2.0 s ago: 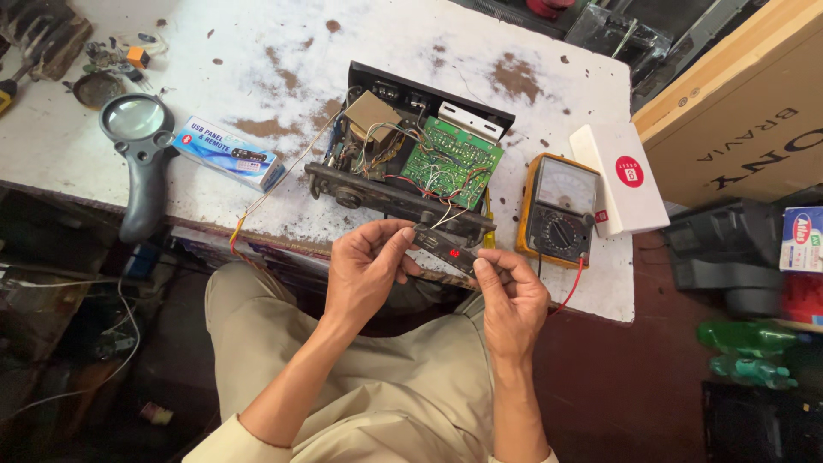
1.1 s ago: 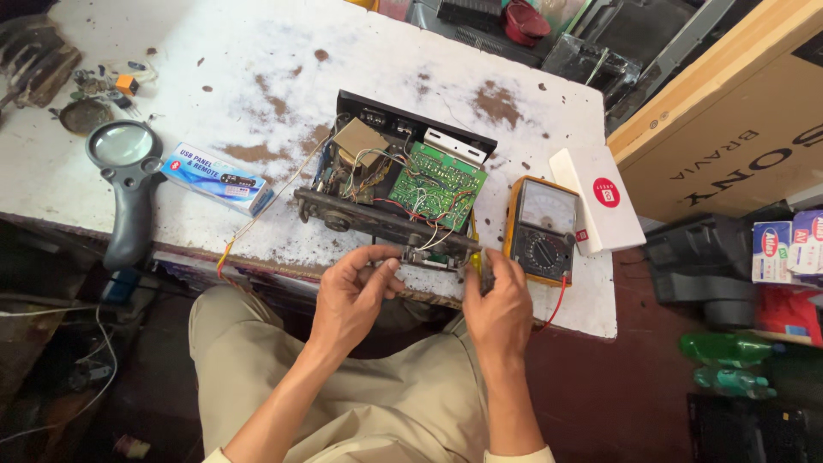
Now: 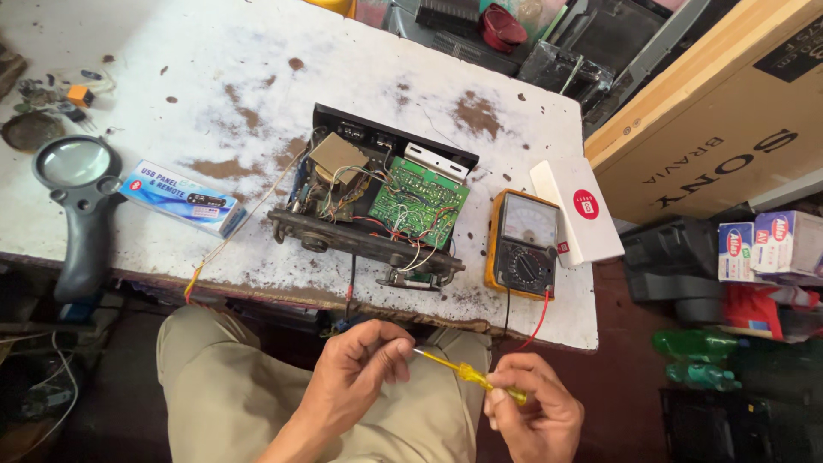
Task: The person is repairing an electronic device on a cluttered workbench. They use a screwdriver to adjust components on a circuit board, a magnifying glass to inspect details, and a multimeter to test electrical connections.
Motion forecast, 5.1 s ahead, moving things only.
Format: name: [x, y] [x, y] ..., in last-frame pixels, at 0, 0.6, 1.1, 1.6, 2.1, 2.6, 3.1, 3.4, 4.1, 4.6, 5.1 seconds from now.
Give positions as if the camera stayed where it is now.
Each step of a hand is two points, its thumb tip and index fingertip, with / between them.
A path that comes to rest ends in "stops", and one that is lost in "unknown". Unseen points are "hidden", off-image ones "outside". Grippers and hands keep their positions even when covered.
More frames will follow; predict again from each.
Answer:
yellow screwdriver: [473, 376] [460, 361] [527, 316] [503, 237] [501, 241] [478, 238] [478, 235] [488, 237] [459, 215] [474, 212] [482, 209]
left hand: [405, 345]/[411, 337] [389, 345]/[393, 352] [357, 302]/[353, 301] [279, 248]/[237, 233] [282, 249]/[255, 234] [275, 251]/[256, 237] stops
right hand: [497, 388]/[492, 378] [473, 371]/[481, 345] [480, 292]/[474, 284] [480, 219]/[488, 214] [477, 220]/[482, 217] [451, 226]/[456, 222] [456, 215]/[463, 209] [464, 217]/[468, 214] [437, 202]/[447, 192] [457, 190]/[461, 181] [465, 187]/[469, 179]

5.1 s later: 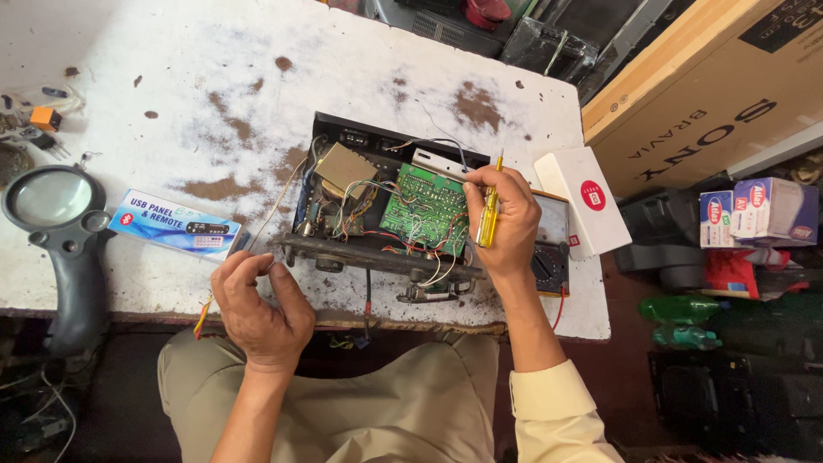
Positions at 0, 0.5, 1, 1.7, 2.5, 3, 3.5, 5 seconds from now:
yellow screwdriver: [490, 208] [516, 226] [516, 256] [490, 255] [482, 244] [523, 305] [508, 312] [506, 317]
left hand: [274, 264]/[264, 254] [274, 262]/[264, 253] [275, 263]/[265, 254] [278, 266]/[268, 256] [278, 265]/[268, 255] [371, 212]/[379, 190] [398, 183]/[394, 181] [406, 175]/[401, 172]
right hand: [470, 185]/[474, 177] [490, 196]/[491, 185] [487, 237]/[487, 217] [459, 232]/[463, 228] [456, 225]/[461, 223] [504, 275]/[515, 267] [501, 295]/[491, 276] [488, 291]/[484, 279]

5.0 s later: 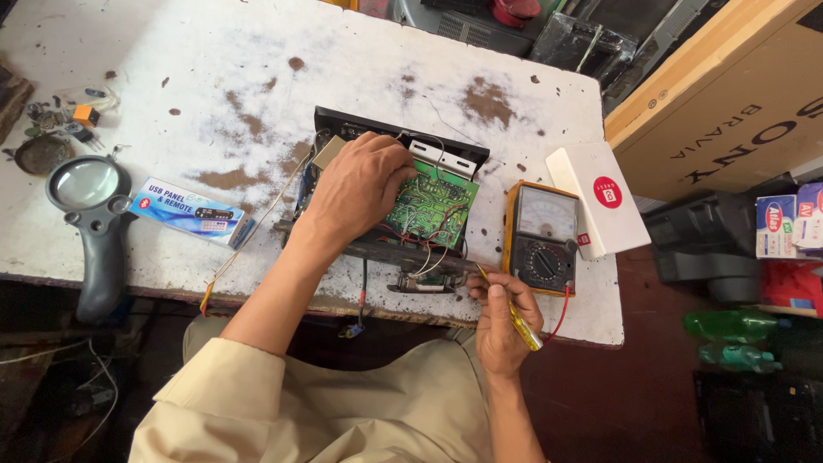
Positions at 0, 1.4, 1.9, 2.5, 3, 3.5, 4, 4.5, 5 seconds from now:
left hand: [411, 170]/[407, 166] [415, 171]/[411, 168] [418, 172]/[414, 169] [418, 173]/[414, 170] [418, 178]/[415, 175] [411, 174]/[416, 171] [411, 201]/[406, 199] [411, 197]/[405, 192] [417, 190]/[413, 182]

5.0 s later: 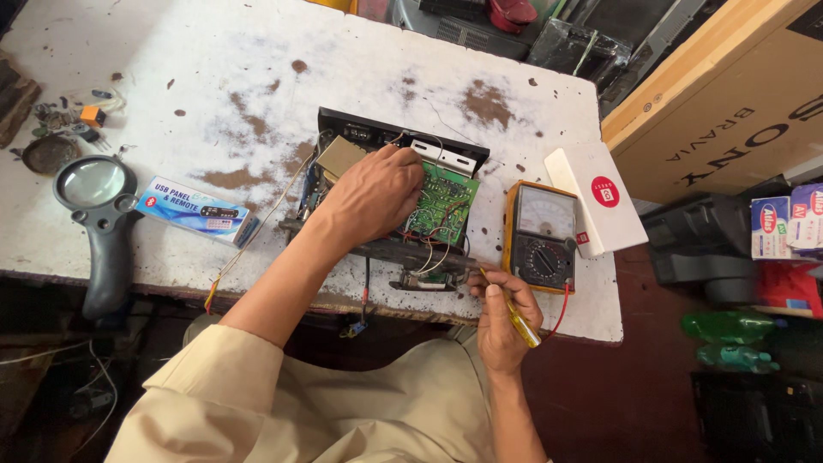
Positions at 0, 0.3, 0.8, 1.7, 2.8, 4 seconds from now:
yellow screwdriver: [514, 314] [516, 313] [538, 300] [487, 228] [486, 220] [493, 219]
left hand: [418, 190]/[414, 183] [419, 191]/[414, 183] [415, 173]/[414, 165] [400, 176]/[399, 177] stops
right hand: [493, 288]/[492, 276] [493, 288]/[492, 276] [517, 275]/[520, 259] [461, 212]/[460, 203] [466, 202]/[472, 200] [469, 202]/[474, 202]

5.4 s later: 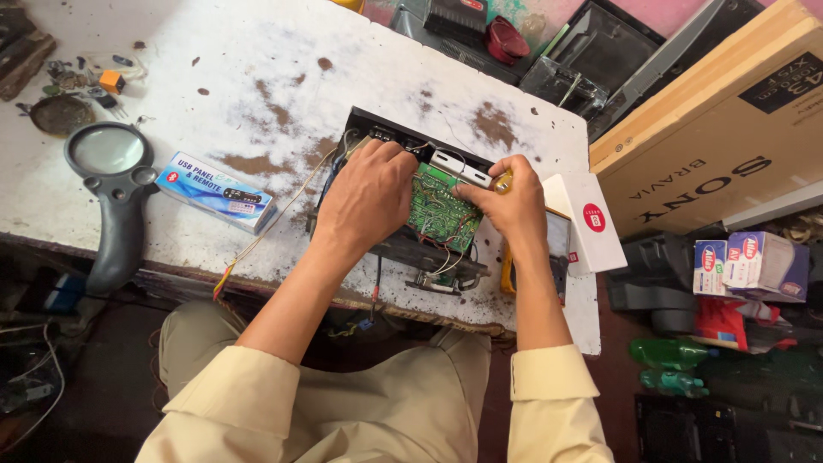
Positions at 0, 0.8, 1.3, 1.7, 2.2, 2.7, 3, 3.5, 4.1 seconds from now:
left hand: [407, 176]/[405, 177] [401, 171]/[401, 165] [378, 165]/[390, 144] [374, 164]/[387, 145] [368, 160]/[383, 143] [354, 162]/[372, 140] stops

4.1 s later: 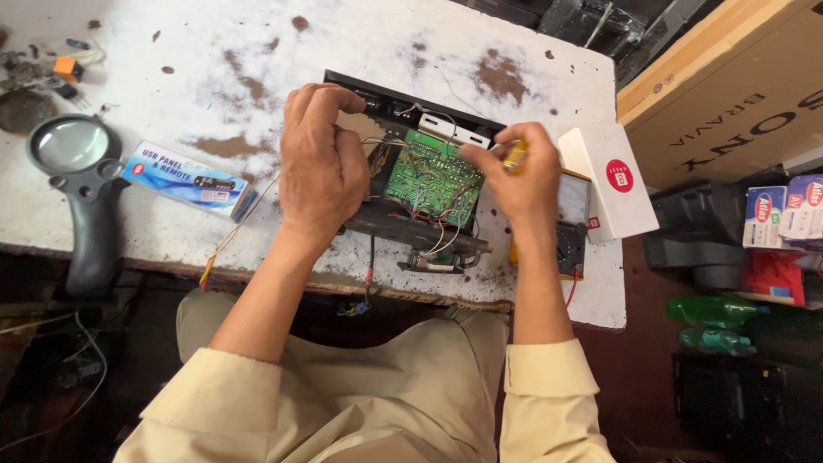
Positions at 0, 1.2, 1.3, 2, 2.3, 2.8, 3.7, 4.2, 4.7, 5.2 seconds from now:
yellow screwdriver: [514, 157] [538, 270] [537, 271] [544, 261] [542, 261] [536, 270] [538, 282] [538, 288] [532, 287] [531, 282]
left hand: [339, 134]/[354, 109] [340, 202]/[342, 222] [342, 200]/[344, 216] [357, 195]/[347, 208] [361, 200]/[345, 212] [346, 205]/[341, 226] [346, 217]/[338, 230] [342, 223]/[336, 237] [342, 226]/[328, 232] [345, 225]/[326, 231]
right hand: [465, 149]/[501, 145] [549, 253]/[517, 248] [546, 251]/[516, 248] [528, 239]/[529, 238] [527, 239]/[527, 239] [519, 251]/[517, 249] [525, 260]/[519, 259] [524, 269]/[518, 266] [517, 271]/[510, 267] unknown

